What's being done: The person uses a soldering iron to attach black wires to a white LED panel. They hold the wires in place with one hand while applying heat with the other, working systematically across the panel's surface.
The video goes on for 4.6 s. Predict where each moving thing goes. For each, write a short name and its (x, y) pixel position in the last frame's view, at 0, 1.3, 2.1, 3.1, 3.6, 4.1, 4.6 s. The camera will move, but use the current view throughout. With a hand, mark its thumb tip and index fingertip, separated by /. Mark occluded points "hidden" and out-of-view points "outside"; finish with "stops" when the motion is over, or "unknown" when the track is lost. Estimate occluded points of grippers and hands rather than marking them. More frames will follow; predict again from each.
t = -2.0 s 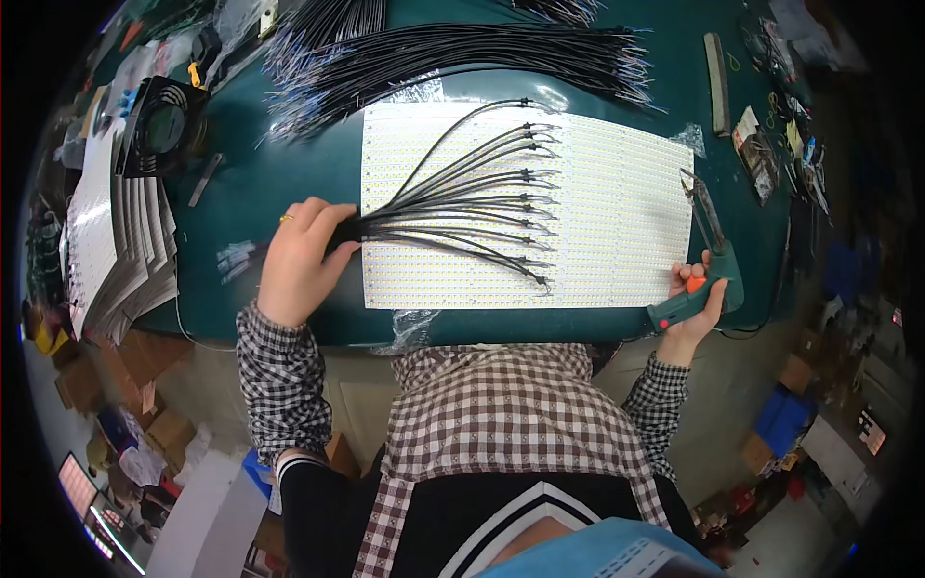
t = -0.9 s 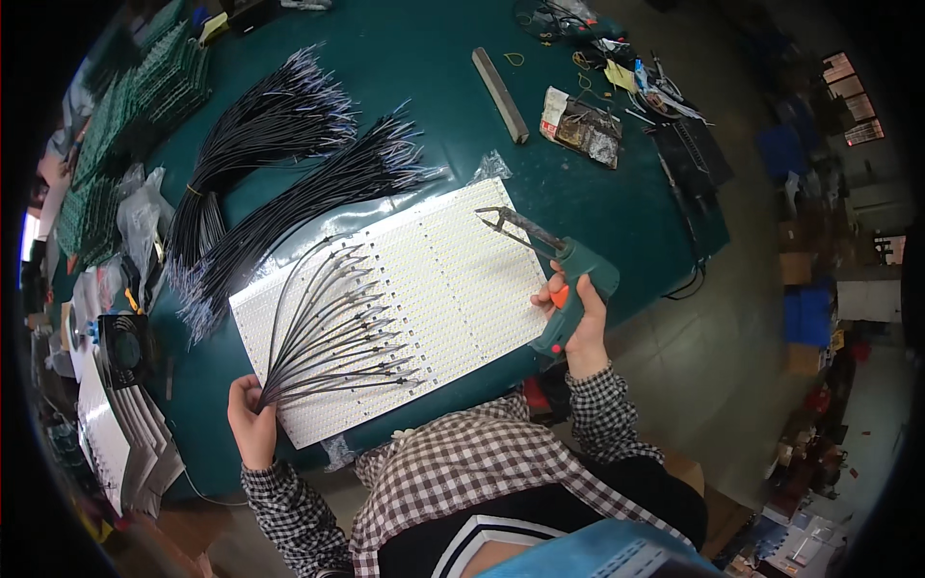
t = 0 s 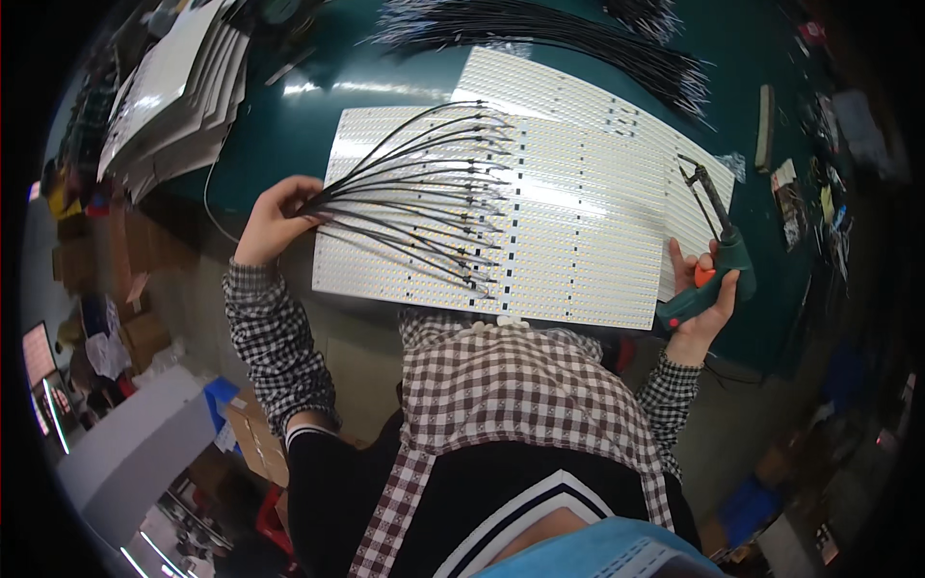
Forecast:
green soldering gun: (730, 249) (709, 227) (706, 225) (724, 268) (740, 249) stops
white LED panel with attached black wires: (494, 214) (454, 228) (139, 108) (157, 63) (168, 61) (146, 67) (146, 67)
small bunch of black wires: hidden hidden hidden hidden hidden (631, 50) (642, 32)
left hand: (317, 217)/(318, 187) (331, 312)/(306, 283) (47, 252)/(48, 245) (135, 81)/(113, 77) (200, 113)/(199, 86) (598, 38)/(598, 20) (624, 32)/(628, 22)
right hand: (735, 273)/(710, 239) (717, 250)/(688, 222) (715, 252)/(693, 222) (734, 286)/(717, 271) (751, 273)/(725, 243) (750, 283)/(729, 245) (747, 280)/(726, 242)

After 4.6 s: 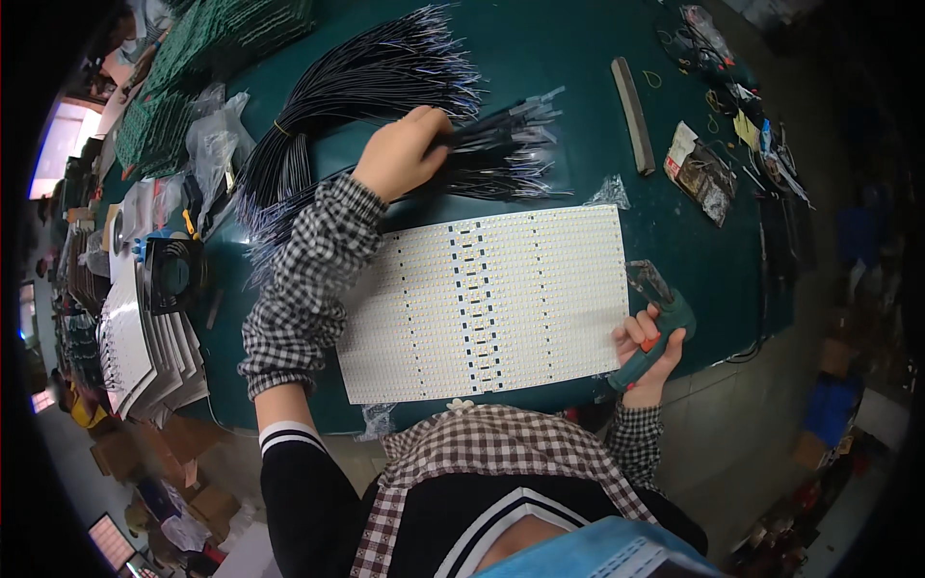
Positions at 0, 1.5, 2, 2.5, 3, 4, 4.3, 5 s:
green soldering gun: (672, 308) (645, 315) (659, 303) (670, 309) (673, 313) (667, 290) (734, 251) (620, 283)
small bunch of black wires: (462, 136) (296, 60) (451, 337) (460, 281) (444, 332) (440, 325) stops
left hand: (443, 151)/(443, 135) (231, 113)/(234, 82) (432, 353)/(432, 326) (446, 299)/(433, 278) (423, 352)/(423, 326) (454, 268)/(456, 250) (454, 249)/(455, 240) (459, 250)/(454, 247)
right hand: (685, 335)/(649, 306) (659, 328)/(622, 306) (672, 330)/(633, 305) (681, 330)/(646, 304) (683, 337)/(651, 311) (672, 327)/(643, 284) (718, 291)/(709, 252) (604, 322)/(603, 290)

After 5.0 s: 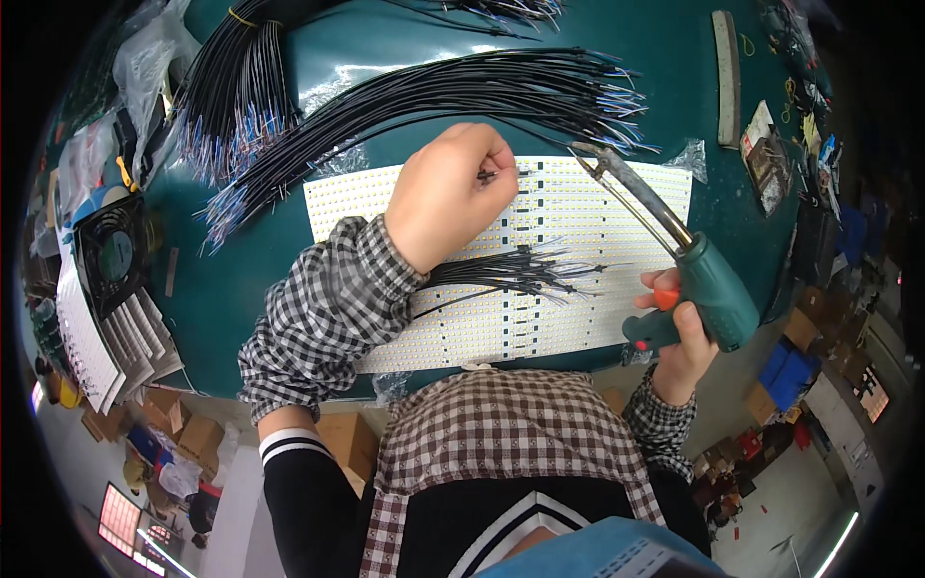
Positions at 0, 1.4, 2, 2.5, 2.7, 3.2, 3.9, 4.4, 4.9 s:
green soldering gun: (701, 260) (655, 273) (646, 272) (641, 272) (651, 276) (664, 274) (659, 276) (648, 276) (651, 278)
single black wire: (484, 176) (492, 177) (492, 179) (493, 178) (493, 179) (489, 179) (503, 176) stops
right hand: (681, 304)/(674, 255) (622, 314)/(626, 298) (611, 317)/(634, 274) (615, 311)/(628, 282) (609, 319)/(637, 272) (624, 314)/(646, 268) (622, 317)/(642, 276) (610, 320)/(640, 271) (612, 320)/(642, 271)

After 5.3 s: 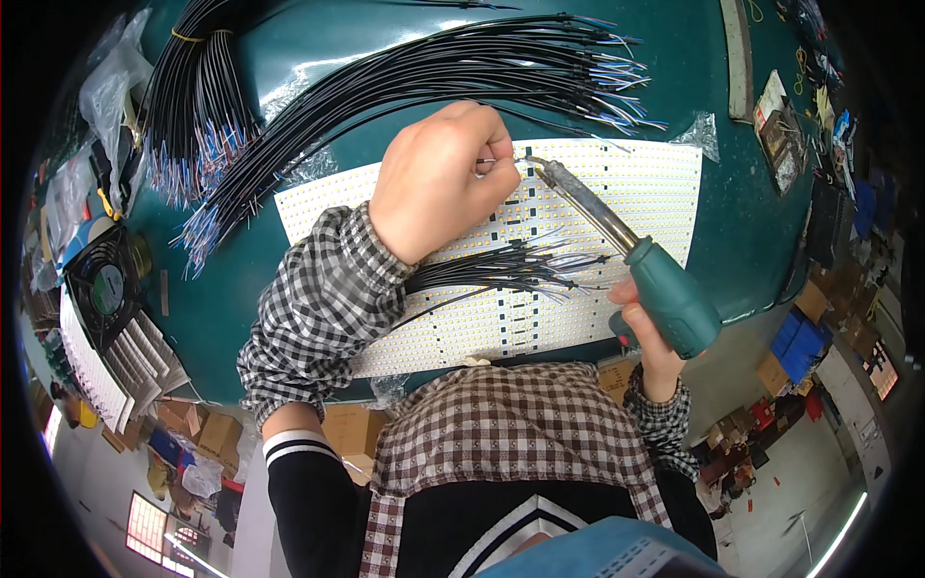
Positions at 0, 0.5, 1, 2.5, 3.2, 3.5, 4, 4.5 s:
green soldering gun: (650, 262) (647, 262) (654, 264) (680, 275) (658, 276) (649, 274) (643, 272) (639, 272)
single black wire: (483, 162) (483, 162) (482, 161) (504, 157) stops
left hand: (502, 163)/(492, 155) (498, 159)/(494, 153) (498, 157)/(492, 153) (491, 181)/(481, 174) stops
right hand: (609, 310)/(642, 254) (606, 310)/(639, 254) (610, 312)/(643, 258) (642, 315)/(657, 273) (617, 317)/(641, 273) (610, 317)/(639, 266) (605, 317)/(635, 263) (599, 318)/(631, 264)

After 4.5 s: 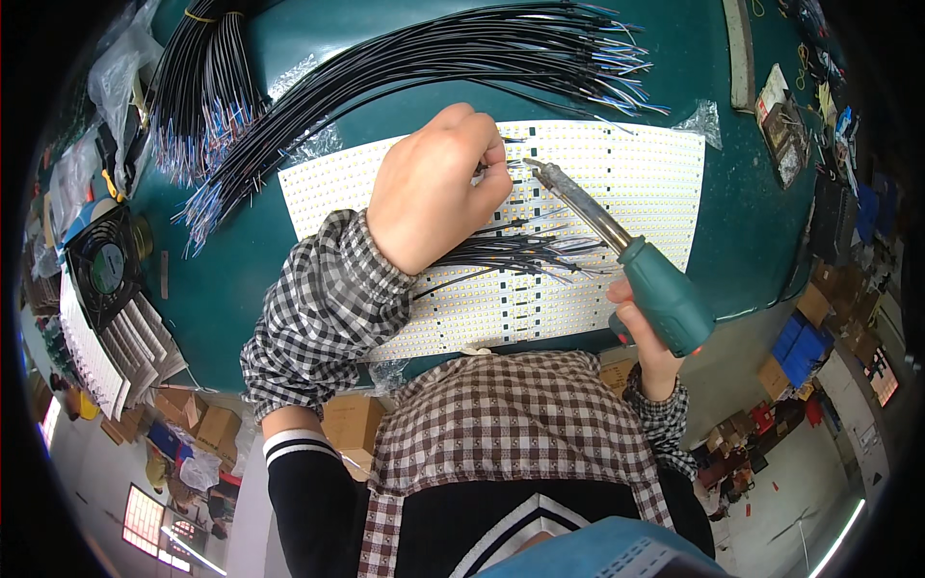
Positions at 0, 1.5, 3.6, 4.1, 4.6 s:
green soldering gun: (643, 262) (661, 267) (646, 263) (645, 265) (674, 261)
left hand: (495, 165)/(484, 160) (502, 160)/(495, 155) (500, 160)/(494, 155) (503, 165)/(495, 156) (502, 195)/(508, 181)
right hand: (603, 308)/(636, 254) (619, 306)/(649, 258) (626, 301)/(626, 281) (604, 309)/(639, 255) (637, 302)/(644, 267)

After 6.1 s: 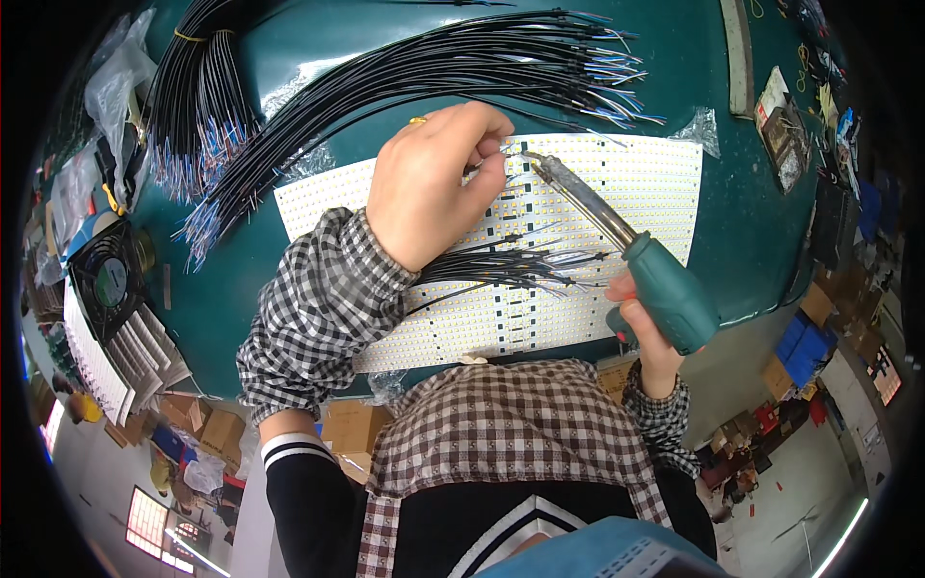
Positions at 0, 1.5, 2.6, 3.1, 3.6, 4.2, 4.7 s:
green soldering gun: (647, 257) (648, 260) (660, 262) stops
left hand: (495, 159)/(501, 136) (499, 162)/(502, 136) (509, 165)/(510, 136) (484, 177)/(491, 151) (493, 162)/(484, 151) (491, 154)/(483, 147) (495, 154)/(489, 146)
right hand: (607, 306)/(637, 251) (607, 305)/(637, 254) (616, 307)/(636, 268) (628, 304)/(636, 273) (626, 303)/(639, 269) (630, 304)/(645, 260) (622, 306)/(643, 259)

